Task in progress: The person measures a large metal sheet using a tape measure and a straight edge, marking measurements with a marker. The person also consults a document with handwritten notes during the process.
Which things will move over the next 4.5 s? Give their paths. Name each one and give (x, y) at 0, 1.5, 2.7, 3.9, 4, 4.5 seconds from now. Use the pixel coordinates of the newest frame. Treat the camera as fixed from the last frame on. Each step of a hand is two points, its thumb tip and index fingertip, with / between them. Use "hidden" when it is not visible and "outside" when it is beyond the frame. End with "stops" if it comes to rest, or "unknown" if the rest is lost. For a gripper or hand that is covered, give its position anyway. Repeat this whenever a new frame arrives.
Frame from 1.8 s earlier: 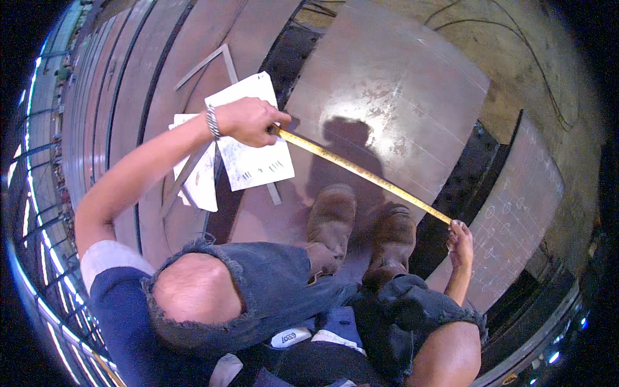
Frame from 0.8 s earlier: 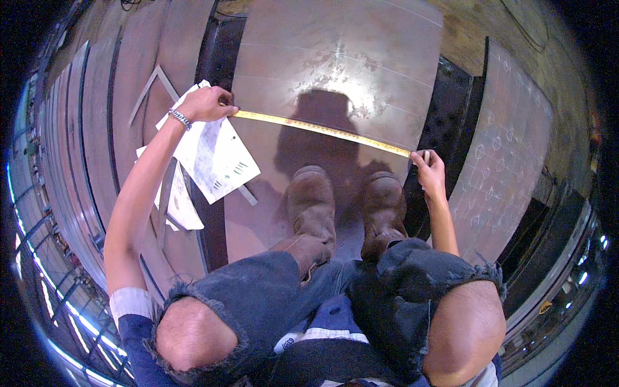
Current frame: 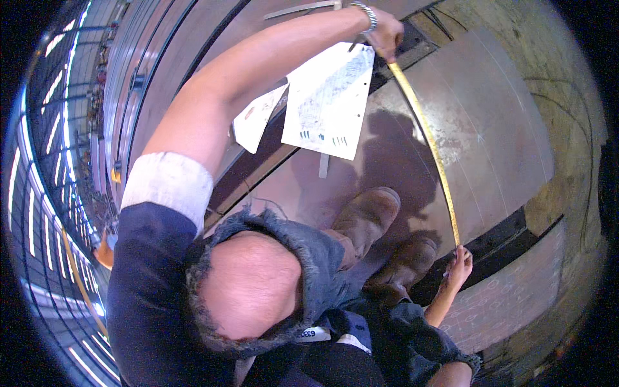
yellow tape measure: (433, 149) (425, 139) (423, 139) (415, 158) stops
left hand: (385, 60)/(379, 49) (371, 50)/(371, 36) (368, 52)/(367, 36) (363, 88)/(360, 83) stops

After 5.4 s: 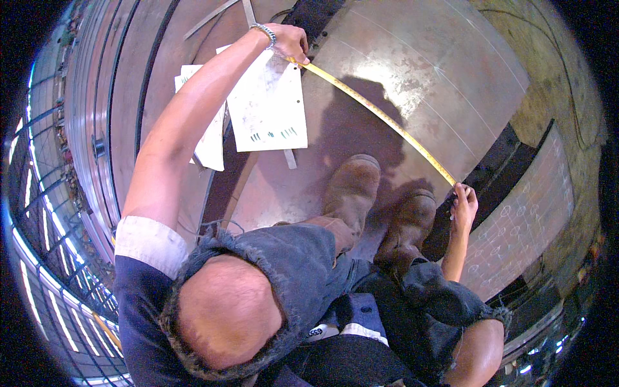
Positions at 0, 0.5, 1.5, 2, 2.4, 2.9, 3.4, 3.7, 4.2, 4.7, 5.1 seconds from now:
left hand: (307, 65)/(298, 61) (303, 62)/(295, 54) (299, 65)/(293, 55) (299, 64)/(292, 55) (297, 63)/(289, 53) (299, 68)/(294, 59) (310, 69)/(305, 63) (311, 69)/(307, 62) (310, 70)/(306, 66) (310, 70)/(305, 67) (308, 67)/(302, 62)
right hand: (460, 183)/(458, 187) (457, 184)/(457, 186) (456, 183)/(454, 187) (455, 183)/(453, 189) (454, 185)/(451, 191) (454, 185)/(453, 190) (465, 188)/(463, 192) stops

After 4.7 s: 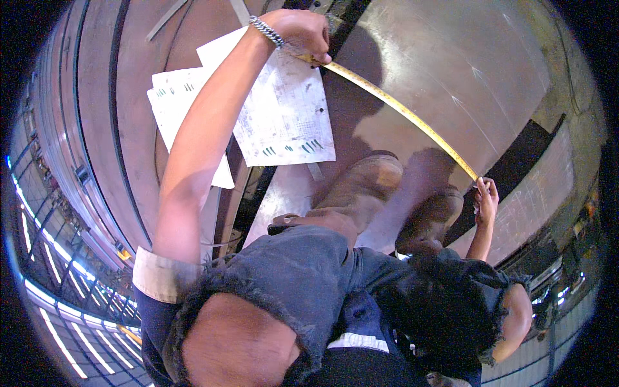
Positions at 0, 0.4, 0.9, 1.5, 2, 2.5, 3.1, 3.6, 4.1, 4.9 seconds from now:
yellow tape measure: (406, 112) (405, 112) (408, 112) (418, 122) (415, 121) (416, 121) (417, 121) (405, 115) stops
white soapstone marker stick: hidden hidden (485, 175) (489, 185) (475, 189) (475, 188) (478, 190) (495, 190) (464, 140) (445, 120)
left hand: (327, 65)/(316, 58) (322, 60)/(309, 51) (317, 54)/(300, 47) stops
right hand: (481, 178)/(480, 181) (478, 176)/(479, 180) (477, 169)/(483, 171) (485, 180)/(489, 177) (474, 183)/(478, 177) (476, 183)/(478, 177) (476, 183)/(480, 178) (495, 181)/(501, 177) (484, 131)/(469, 124) (442, 118)/(439, 123)

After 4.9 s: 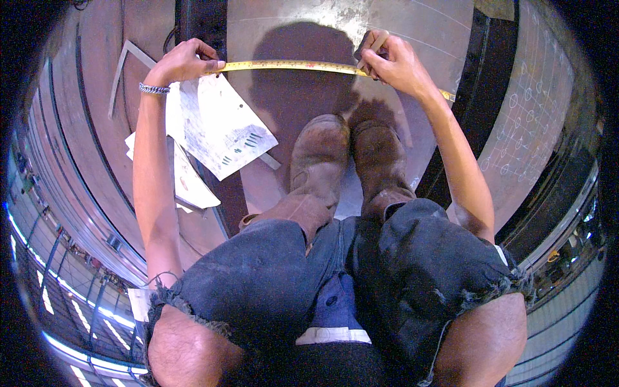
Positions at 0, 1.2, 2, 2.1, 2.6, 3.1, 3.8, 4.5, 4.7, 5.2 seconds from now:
white soapstone marker stick: (370, 52) (370, 51) (383, 39) (403, 28) (376, 51) (373, 52) (432, 38) (493, 91) (495, 100) (471, 96)
right hand: (364, 52)/(368, 59) (359, 52)/(366, 58) (367, 31)/(374, 33) (386, 23)/(390, 26) (365, 51)/(368, 57) (361, 52)/(366, 57) (415, 28)/(419, 32) (486, 78)/(482, 73) (490, 89)/(485, 84) (463, 88)/(458, 89)

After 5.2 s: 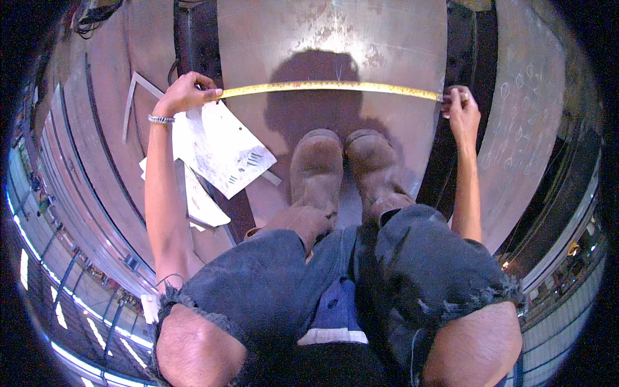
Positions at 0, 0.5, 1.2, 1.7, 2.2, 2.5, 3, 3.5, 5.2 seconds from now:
yellow tape measure: (332, 85) outside outside outside outside stops
white soapstone marker stick: (463, 96) (535, 44) outside outside hidden hidden hidden hidden hidden
left hand: (220, 92)/(211, 93) (219, 9)/(208, 12) outside outside outside outside outside outside outside
right hand: (454, 88)/(450, 90) (522, 29)/(515, 28) outside outside outside outside outside outside outside

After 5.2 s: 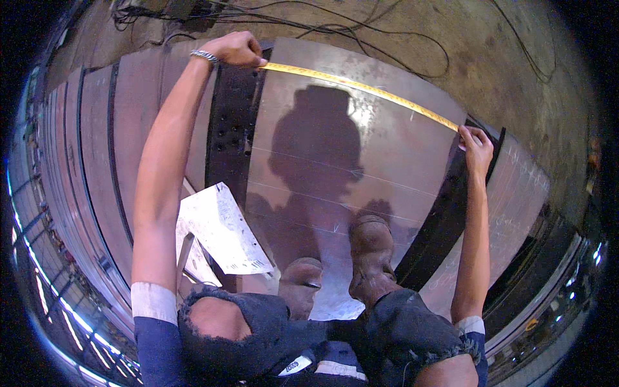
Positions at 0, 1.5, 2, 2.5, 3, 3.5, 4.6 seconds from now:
white soapstone marker stick: hidden (404, 76) (400, 76) (394, 76) (393, 75) (391, 76) (396, 64)
left hand: (266, 66)/(254, 60) (261, 63)/(247, 65) stops
right hand: (464, 128)/(465, 130) (399, 71)/(393, 80) (390, 71)/(389, 81) (385, 75)/(388, 81) (384, 76)/(387, 82) (381, 77)/(386, 86) (388, 61)/(396, 65)

